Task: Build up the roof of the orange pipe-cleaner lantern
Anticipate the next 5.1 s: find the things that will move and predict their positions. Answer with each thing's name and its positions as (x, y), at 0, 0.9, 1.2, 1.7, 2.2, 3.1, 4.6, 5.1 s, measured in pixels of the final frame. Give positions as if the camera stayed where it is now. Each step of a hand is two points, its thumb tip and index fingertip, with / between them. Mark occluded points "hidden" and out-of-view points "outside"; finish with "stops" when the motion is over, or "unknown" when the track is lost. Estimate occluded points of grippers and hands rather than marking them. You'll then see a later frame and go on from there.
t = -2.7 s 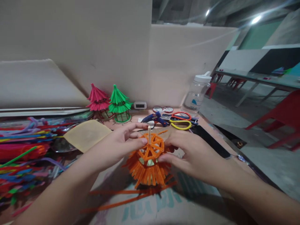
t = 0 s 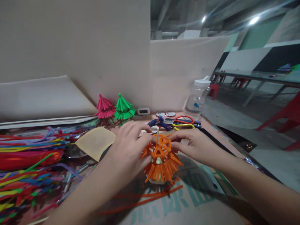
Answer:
left hand: (149, 148)/(154, 144) (146, 151)/(154, 150) (148, 159)/(143, 150) (151, 156)/(156, 153) (150, 148)/(150, 156) (142, 142)/(136, 150) (139, 136)/(139, 139) (147, 140)/(144, 154)

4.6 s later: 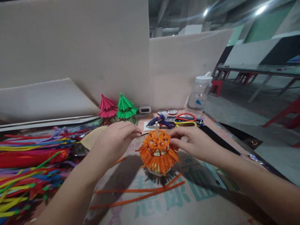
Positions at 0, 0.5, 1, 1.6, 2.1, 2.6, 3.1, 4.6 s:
orange pipe-cleaner lantern: (158, 153) (159, 153) (159, 153) (159, 153) (160, 149) (159, 148) (160, 145) (161, 144)
left hand: (140, 134)/(141, 137) (148, 138)/(146, 151) (150, 142)/(147, 148) (146, 142)/(141, 151) (152, 150)/(156, 151) (148, 144)/(146, 153) (150, 141)/(150, 142) (151, 144)/(152, 150)
right hand: (171, 140)/(166, 142) (170, 141)/(164, 142) (170, 140)/(165, 142) (170, 138)/(166, 140) (171, 138)/(167, 139) (170, 138)/(166, 139) (169, 139)/(166, 143) (173, 133)/(176, 141)

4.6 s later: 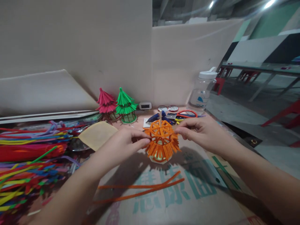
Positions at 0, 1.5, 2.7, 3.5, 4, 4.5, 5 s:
orange pipe-cleaner lantern: (162, 141) (155, 140) (153, 140) (152, 146) (155, 146) (153, 147) (154, 148)
left hand: (151, 140)/(152, 146) (150, 134)/(147, 143) (143, 132)/(144, 136) (144, 133)/(149, 132) (145, 144)/(150, 128) (141, 142)/(148, 127) (144, 142)/(150, 128)
right hand: (175, 129)/(177, 138) (178, 137)/(179, 145) (179, 120)/(182, 129) (164, 141)/(162, 142) (183, 122)/(184, 129) (177, 127)/(176, 131) (164, 143)/(162, 142)

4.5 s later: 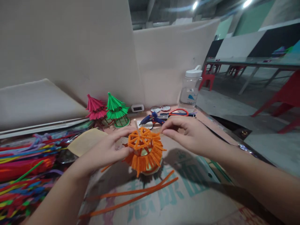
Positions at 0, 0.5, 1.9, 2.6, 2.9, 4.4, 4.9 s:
orange pipe-cleaner lantern: (145, 151) (145, 152) (134, 142) (130, 132) (132, 132) (131, 142) (130, 140)
left hand: (132, 147)/(139, 131) (134, 147)/(141, 132) (122, 137)/(125, 120) (113, 123)/(117, 115) (113, 120)/(120, 115) (114, 122)/(124, 118) (111, 118)/(122, 117)
right hand: (165, 129)/(164, 133) (154, 146)/(152, 145) (157, 135)/(163, 145) (200, 116)/(198, 133) (164, 130)/(169, 136) (167, 123)/(170, 137) (168, 132)/(169, 136)

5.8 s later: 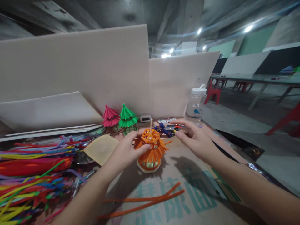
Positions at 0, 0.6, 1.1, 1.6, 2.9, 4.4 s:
orange pipe-cleaner lantern: (151, 149) (155, 157) (153, 157) (155, 158) stops
long orange pipe cleaner: (140, 199) (140, 199) (140, 199) (140, 199) (144, 197) (138, 149)
left hand: (150, 143)/(147, 135) (152, 154)/(152, 151) (149, 144)/(146, 154) (151, 144)/(139, 159) (133, 197)/(135, 198) (78, 121)/(77, 131)
right hand: (174, 132)/(170, 127) (149, 129)/(147, 130) (150, 130)/(147, 128) (152, 132)/(152, 137) (180, 160)/(178, 162) (191, 157)/(189, 164)

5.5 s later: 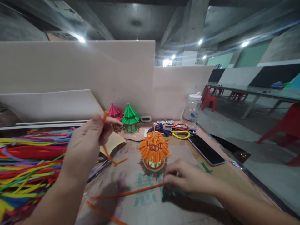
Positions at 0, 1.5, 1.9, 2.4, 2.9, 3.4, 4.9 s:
blue hot glue gun: hidden (180, 119) (181, 135) (178, 141) stops
left hand: (101, 113)/(118, 124) (151, 149)/(146, 139) (147, 149)/(144, 147) (146, 148)/(146, 152) (146, 148)/(146, 152) (145, 149)/(146, 153) (144, 149)/(147, 152)
right hand: (162, 181)/(168, 189) (171, 124)/(170, 124) (172, 144)/(171, 143) (167, 147)/(170, 141) stops

